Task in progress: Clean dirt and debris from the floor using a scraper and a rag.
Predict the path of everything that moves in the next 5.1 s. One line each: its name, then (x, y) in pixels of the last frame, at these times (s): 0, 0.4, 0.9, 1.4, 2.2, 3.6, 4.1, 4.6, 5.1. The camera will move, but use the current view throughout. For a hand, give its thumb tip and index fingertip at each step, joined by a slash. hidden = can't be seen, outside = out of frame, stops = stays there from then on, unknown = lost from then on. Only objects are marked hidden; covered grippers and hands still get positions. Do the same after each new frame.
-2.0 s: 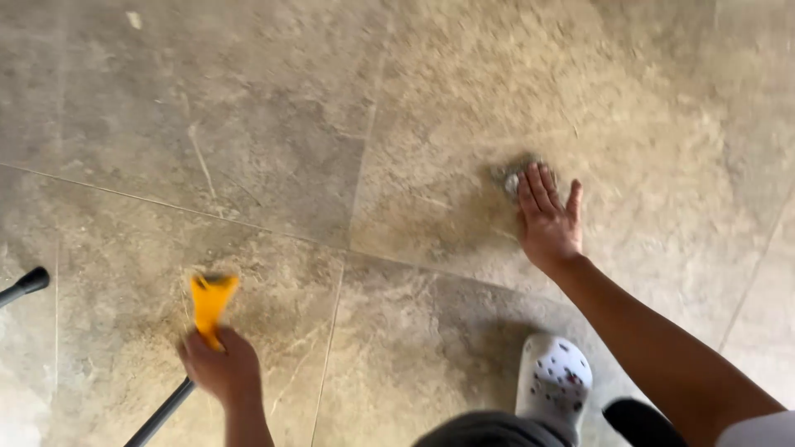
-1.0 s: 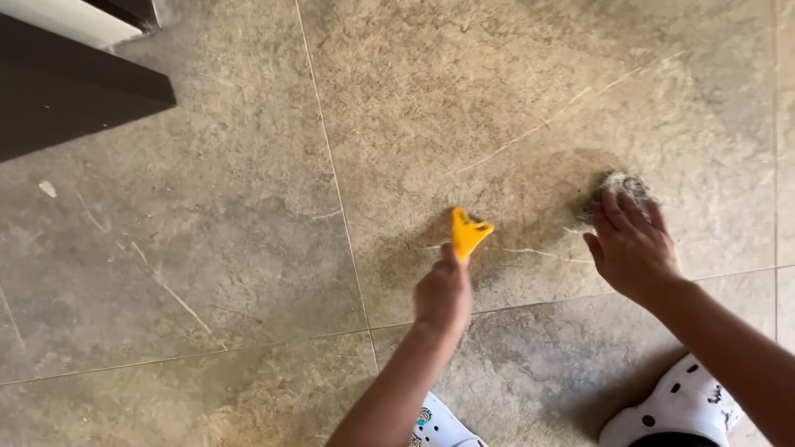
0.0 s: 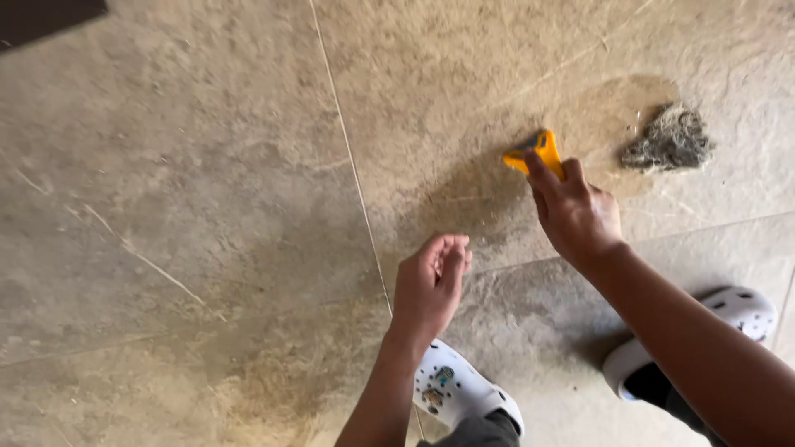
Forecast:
yellow scraper: (540, 161) (546, 187) (355, 243) (355, 228) (356, 228) (340, 212) (363, 210) (375, 207) (365, 219)
gray stringy rag: (671, 140) (671, 140) (705, 134) (528, 197) (475, 228) (706, 171) (640, 165) (578, 210) (662, 179)
left hand: (456, 245)/(462, 240) (440, 241)/(445, 242) (395, 254)/(384, 245) (373, 236)/(378, 248) (374, 230)/(385, 237) (353, 211)/(370, 206) (364, 213)/(388, 220) (383, 211)/(404, 221) (367, 225)/(389, 234)
right hand: (540, 196)/(531, 164) (539, 205)/(525, 171) (622, 157)/(654, 126) (517, 227)/(510, 188) (502, 237)/(474, 204) (639, 209)/(651, 166) (595, 209)/(605, 177) (554, 230)/(545, 200) (613, 207)/(626, 173)

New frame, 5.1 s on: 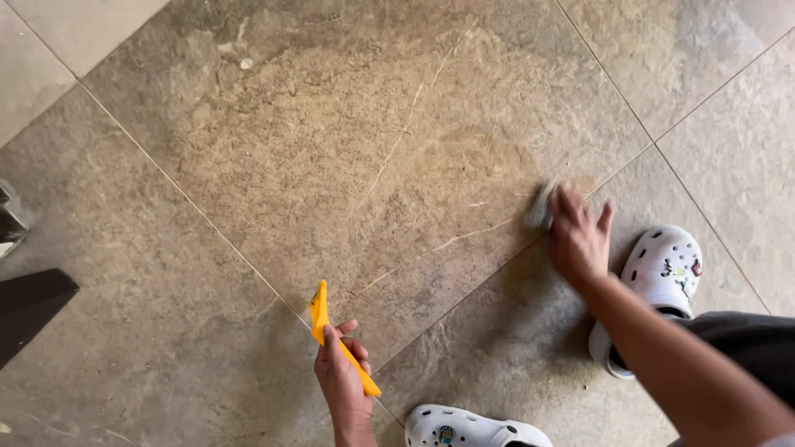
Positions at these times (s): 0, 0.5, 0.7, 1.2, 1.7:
yellow scraper: (322, 323) (325, 335) (315, 352) (335, 326) (325, 328)
gray stringy rag: (548, 205) (619, 140) (465, 176) (518, 219) (537, 148)
left hand: (323, 328)/(350, 326) (331, 340)/(356, 337) (317, 357)/(348, 352) (332, 337)/(362, 329) (328, 337)/(357, 331)
right hand: (557, 221)/(553, 187) (607, 165)/(621, 132) (501, 190)/(486, 161) (552, 225)/(542, 186) (548, 168)/(536, 135)

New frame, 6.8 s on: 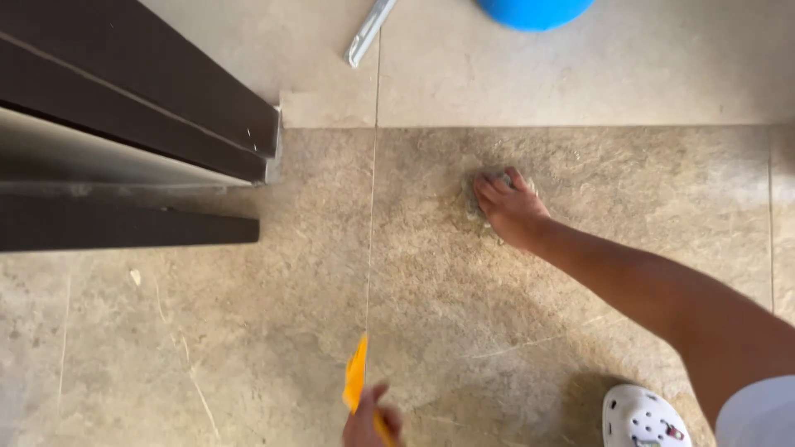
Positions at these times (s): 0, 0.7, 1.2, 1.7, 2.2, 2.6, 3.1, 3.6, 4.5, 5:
yellow scraper: (355, 381) (333, 362) (340, 369) (347, 375) (353, 381) (351, 381) (346, 378) (350, 367) (345, 370) (337, 372)
gray stringy rag: (498, 194) (504, 172) (503, 201) (508, 188) (506, 194) (519, 185) (597, 161) (629, 203) (667, 233) (742, 250)
left hand: (373, 374)/(394, 374) (350, 364)/(345, 371) unknown
right hand: (500, 219)/(479, 199) (513, 200)/(488, 183) (494, 227)/(489, 212) (506, 229)/(489, 203) (470, 210)/(474, 170) (493, 196)/(487, 166) (599, 187)/(581, 158) (614, 236)/(583, 206) (668, 251)/(649, 223) (722, 265)/(713, 232)

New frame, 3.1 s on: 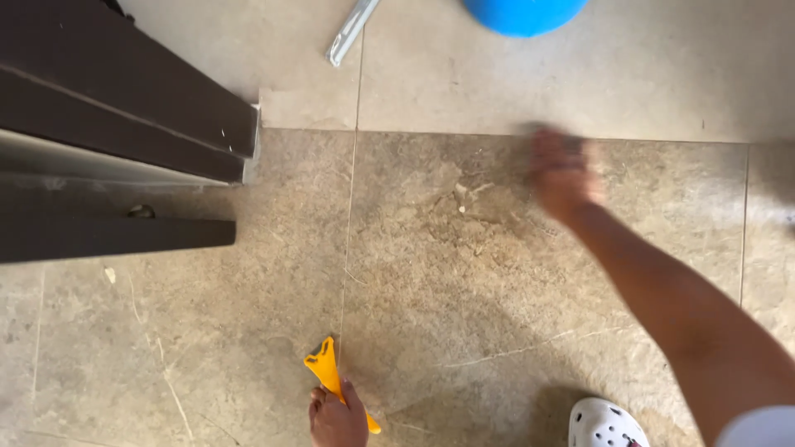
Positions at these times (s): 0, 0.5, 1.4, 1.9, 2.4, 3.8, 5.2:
yellow scraper: (327, 371) (328, 361) (321, 366) (311, 370) (319, 366) (362, 341) (498, 231)
gray stringy rag: (555, 149) (586, 186) (622, 213) (691, 226) (691, 214) (518, 257) (493, 282)
left hand: (348, 382)/(321, 387) (349, 376)/(326, 380) (345, 378)/(326, 376) (341, 379)/(318, 378) (348, 373)/(326, 377) (386, 356)/(386, 364) (343, 361)/(301, 357)
right hand: (556, 172)/(539, 146) (572, 218)/(542, 191) (622, 230)/(604, 204) (673, 241)/(662, 210) (666, 210)/(678, 188) (495, 293)/(495, 271) (493, 247)/(484, 232)

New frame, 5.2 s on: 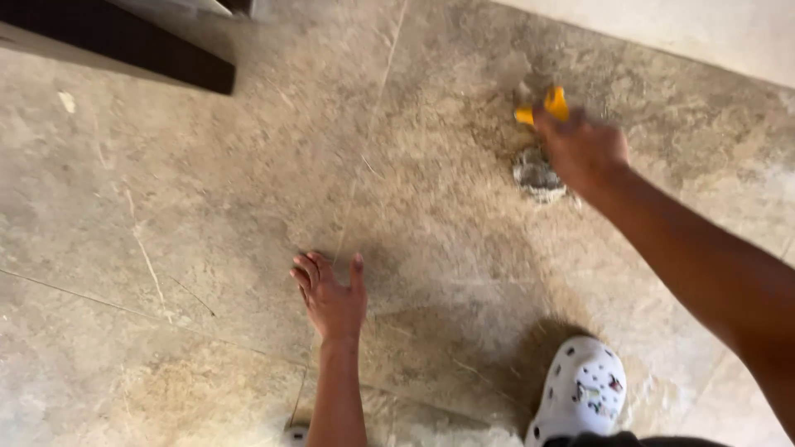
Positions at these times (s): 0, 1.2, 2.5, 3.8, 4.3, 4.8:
yellow scraper: (550, 112) (375, 258) (375, 258) (362, 278) (354, 272) (354, 269)
gray stringy rag: (539, 175) (533, 108) (527, 96) (531, 81) (551, 93) (537, 100)
left hand: (357, 255)/(310, 249) (348, 260)/(313, 252) (350, 257)/(309, 248) (378, 274)/(336, 275) (381, 272)/(330, 263) (379, 278)/(332, 258)
right hand: (548, 130)/(537, 110) (511, 141)/(505, 106) (524, 109)/(506, 81) (520, 116)/(489, 92) (538, 129)/(507, 100) (524, 132)/(503, 105)

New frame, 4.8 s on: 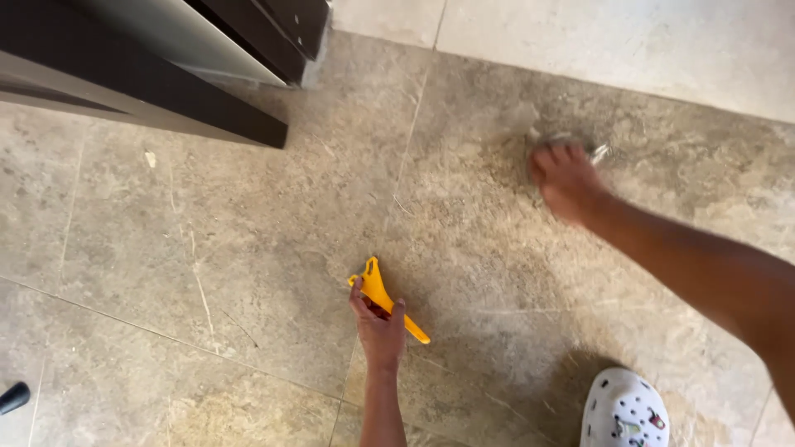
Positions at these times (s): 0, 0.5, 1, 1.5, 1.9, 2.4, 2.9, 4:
yellow scraper: (378, 292) (374, 290) (372, 287) (486, 200) (598, 142) (589, 136) (587, 153) (587, 150)
gray stringy rag: (560, 155) (578, 142) (604, 98) (562, 204) stops
left hand: (400, 302)/(358, 279) (398, 303)/(357, 276) (396, 300)/(356, 275) (516, 270)/(461, 201) (399, 260)/(348, 233) (413, 274)/(362, 242) stops
right hand: (548, 182)/(529, 156) (561, 156)/(542, 136) (580, 125)/(572, 108) (501, 224)/(508, 174) (579, 154)/(585, 135) (577, 141)/(583, 115) (589, 155)/(581, 129) (597, 169)/(583, 129)

